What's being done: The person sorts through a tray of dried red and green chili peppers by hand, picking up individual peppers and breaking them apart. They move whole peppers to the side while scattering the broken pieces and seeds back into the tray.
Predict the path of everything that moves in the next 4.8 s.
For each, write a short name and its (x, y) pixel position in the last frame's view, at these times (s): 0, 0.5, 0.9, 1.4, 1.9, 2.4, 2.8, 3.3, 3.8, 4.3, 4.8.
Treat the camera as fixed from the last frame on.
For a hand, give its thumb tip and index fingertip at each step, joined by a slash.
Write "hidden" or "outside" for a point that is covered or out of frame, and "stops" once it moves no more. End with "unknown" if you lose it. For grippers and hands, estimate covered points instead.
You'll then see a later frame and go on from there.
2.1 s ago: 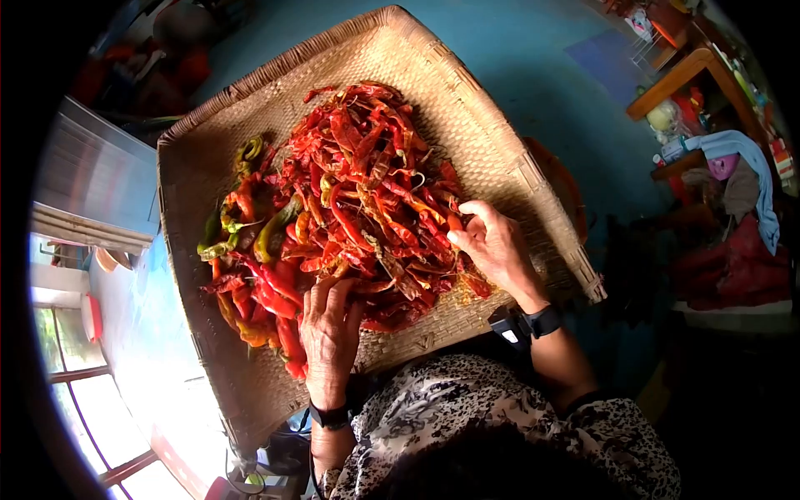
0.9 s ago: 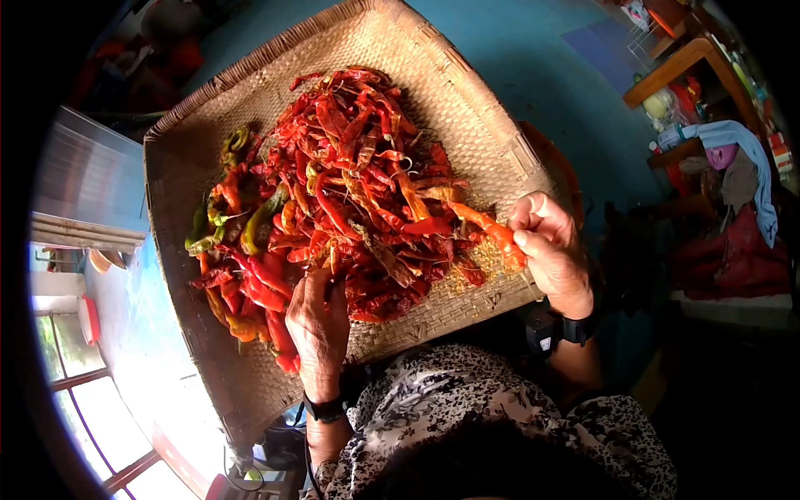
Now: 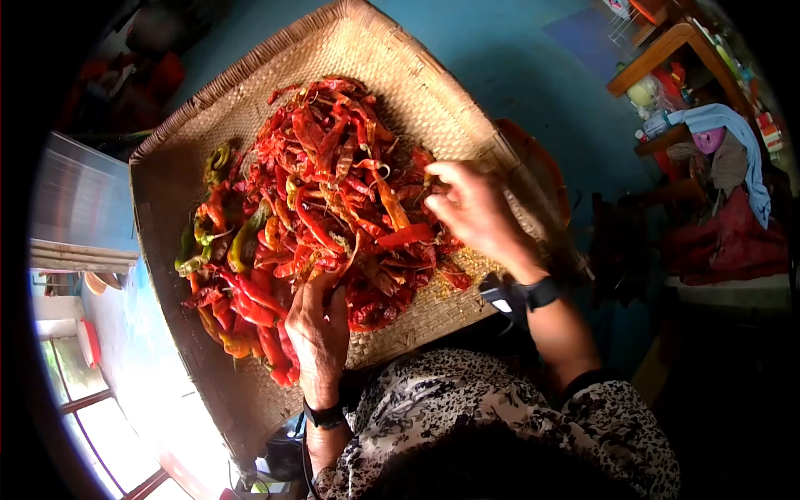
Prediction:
orange dried chili pepper: (390, 201) (409, 214) (414, 224) (419, 220) (419, 220) (419, 220) (419, 220) (414, 228) (511, 168) hidden hidden
red dried chili pepper: (405, 236) (405, 236) (405, 236) (405, 236) (405, 236) (405, 236) (405, 236) (405, 236) (405, 236) (407, 265) (549, 159)
small red dried chili pepper: hidden hidden hidden (457, 223) (457, 223) (453, 220) (474, 206) hidden hidden hidden hidden
left hand: (336, 287)/(330, 275) (347, 272)/(344, 257) (348, 275)/(343, 262) (361, 272)/(356, 262) (366, 269)/(361, 262) (366, 270)/(361, 262) (366, 271)/(362, 262) (367, 271)/(362, 262) (358, 274)/(358, 267) (392, 278)/(388, 267) (435, 270)/(425, 244)
right hand: (437, 192)/(437, 166) (436, 190)/(438, 189) (472, 189)/(468, 176) (511, 176)/(517, 153) (479, 183)/(485, 179) (466, 217)/(462, 209) (501, 213)/(495, 197) (445, 215)/(430, 195) (502, 184)/(504, 183) (419, 269)/(417, 246) (560, 167)/(569, 150)

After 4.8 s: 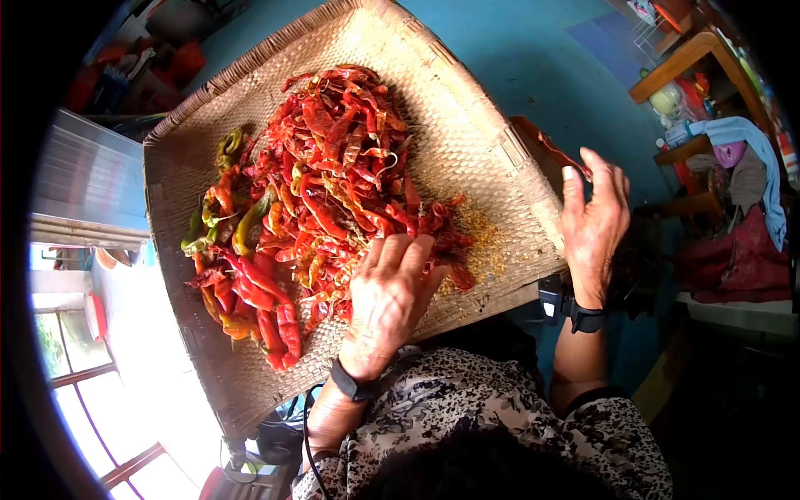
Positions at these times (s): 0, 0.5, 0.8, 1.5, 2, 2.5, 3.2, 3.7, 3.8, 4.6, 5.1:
short red chili with pale stem: hidden hidden hidden hidden hidden (552, 139) (573, 149) hidden hidden hidden hidden
left hand: (435, 265)/(426, 237) (378, 250)/(380, 240) (358, 254)/(356, 247) (362, 259)/(355, 250) (374, 266)/(360, 251) (389, 269)/(382, 257) (387, 268)/(386, 258) (391, 265)/(389, 256) (398, 267)/(397, 256) (454, 291)/(467, 274) (441, 287)/(447, 276)
right hand: (573, 163)/(582, 146) (451, 217)/(445, 205) (437, 218)/(433, 206) (442, 209)/(431, 173) (427, 211)/(428, 204) (556, 148)/(554, 130) (586, 151)/(588, 138) (584, 150)/(585, 142) (552, 170)/(550, 155) (517, 174)/(515, 150) (481, 184)/(478, 174)

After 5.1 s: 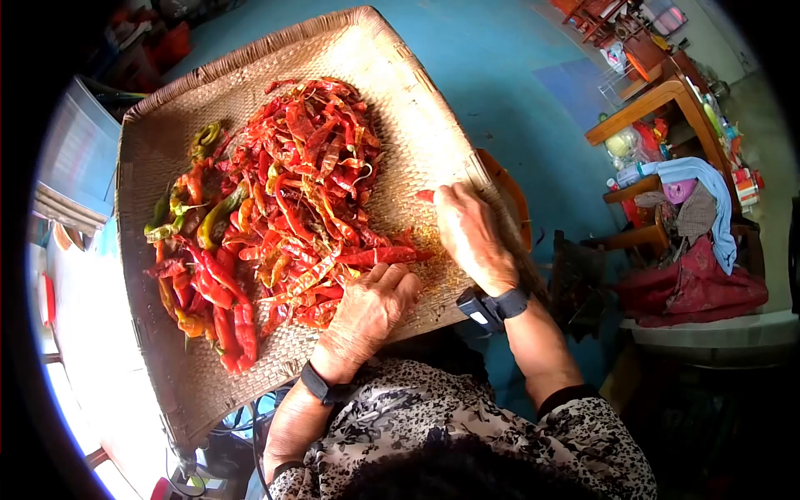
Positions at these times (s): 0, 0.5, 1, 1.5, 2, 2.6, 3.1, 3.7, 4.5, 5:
long red dried chili pepper: (385, 255) (385, 255) (355, 240) hidden hidden hidden hidden hidden hidden hidden
small red dried chili pepper: hidden (406, 251) (406, 251) (406, 251) (408, 248) (494, 176) hidden hidden hidden hidden
wrinkled red dried chili pepper: hidden hidden hidden hidden (298, 253) (309, 254) (341, 260) hidden hidden hidden
left hand: (401, 296)/(407, 285) (337, 257)/(331, 251) (283, 253)/(283, 252) (297, 255)/(296, 252) (310, 255)/(307, 255) (310, 253)/(312, 257) (340, 265)/(343, 256) (310, 232)/(300, 204) (308, 243)/(310, 236) (352, 267)/(355, 247)
right hand: (443, 204)/(441, 195) (415, 231)/(424, 231) (404, 240)/(406, 239) (416, 249)/(420, 240) (421, 246)/(426, 245) (487, 192)/(494, 185) (356, 272)/(368, 270) (357, 233)/(361, 210) (529, 181)/(509, 173) (354, 276)/(348, 260)

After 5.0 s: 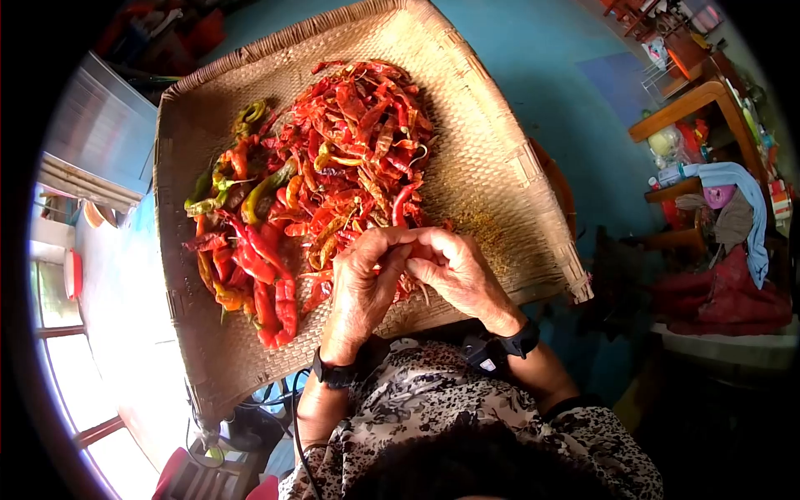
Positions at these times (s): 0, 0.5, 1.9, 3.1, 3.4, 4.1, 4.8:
left hand: (404, 247)/(408, 227) (364, 236)/(363, 207) (384, 234)/(386, 220) (414, 290)/(413, 254) (386, 264)/(392, 243) (366, 256)/(370, 237) (374, 249)/(372, 238)
right hand: (406, 256)/(400, 240) (574, 174)/(534, 164) (414, 234)/(410, 210) (448, 287)/(459, 274) (464, 268)/(471, 272) (446, 246)/(457, 239) (427, 202)/(432, 191)

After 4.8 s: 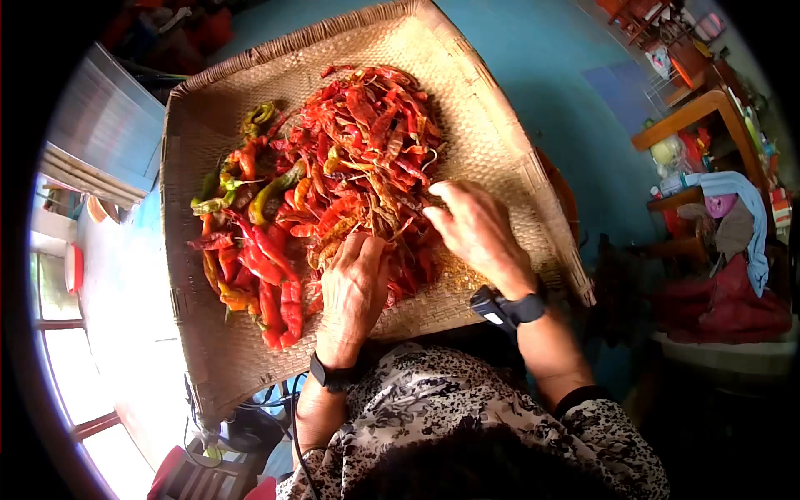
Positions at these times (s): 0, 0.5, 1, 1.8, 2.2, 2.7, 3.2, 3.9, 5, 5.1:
left hand: (382, 253)/(380, 242) (415, 245)/(411, 229) (388, 246)/(383, 233) (398, 259)/(394, 244) (394, 254)/(387, 243) stops
right hand: (434, 208)/(440, 197) (458, 222)/(457, 211) (475, 209)/(473, 195) (446, 220)/(457, 207) (461, 216)/(474, 219) (477, 199)/(487, 174) (437, 229)/(432, 214) (443, 231)/(444, 207) (463, 199)/(465, 200) (456, 199)/(452, 197)

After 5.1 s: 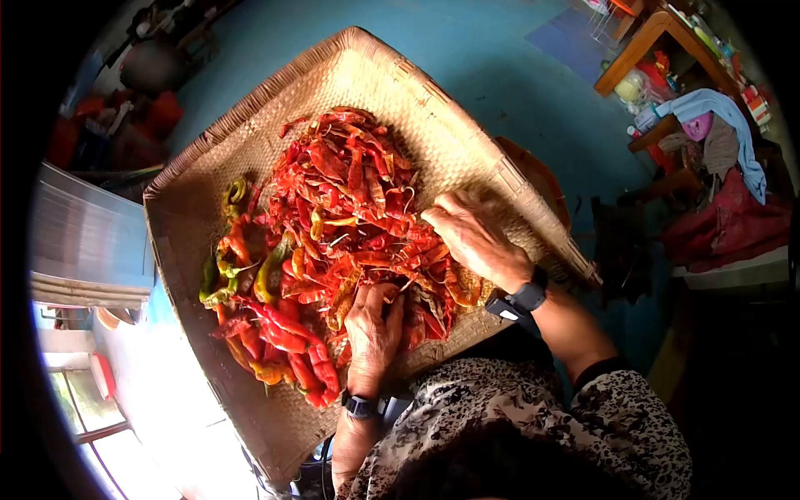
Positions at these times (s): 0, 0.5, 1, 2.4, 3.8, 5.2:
red dried chili pepper: (426, 225) (537, 141) hidden hidden hidden hidden
left hand: (398, 295)/(393, 285) (398, 295)/(393, 289) (397, 298)/(389, 287) (396, 296)/(389, 286) (398, 297)/(389, 286) (436, 304)/(433, 291)
right hand: (442, 221)/(438, 221) (545, 158)/(547, 147) (424, 248)/(414, 236) (418, 281)/(413, 254) (411, 292)/(412, 271) (440, 302)/(437, 288)

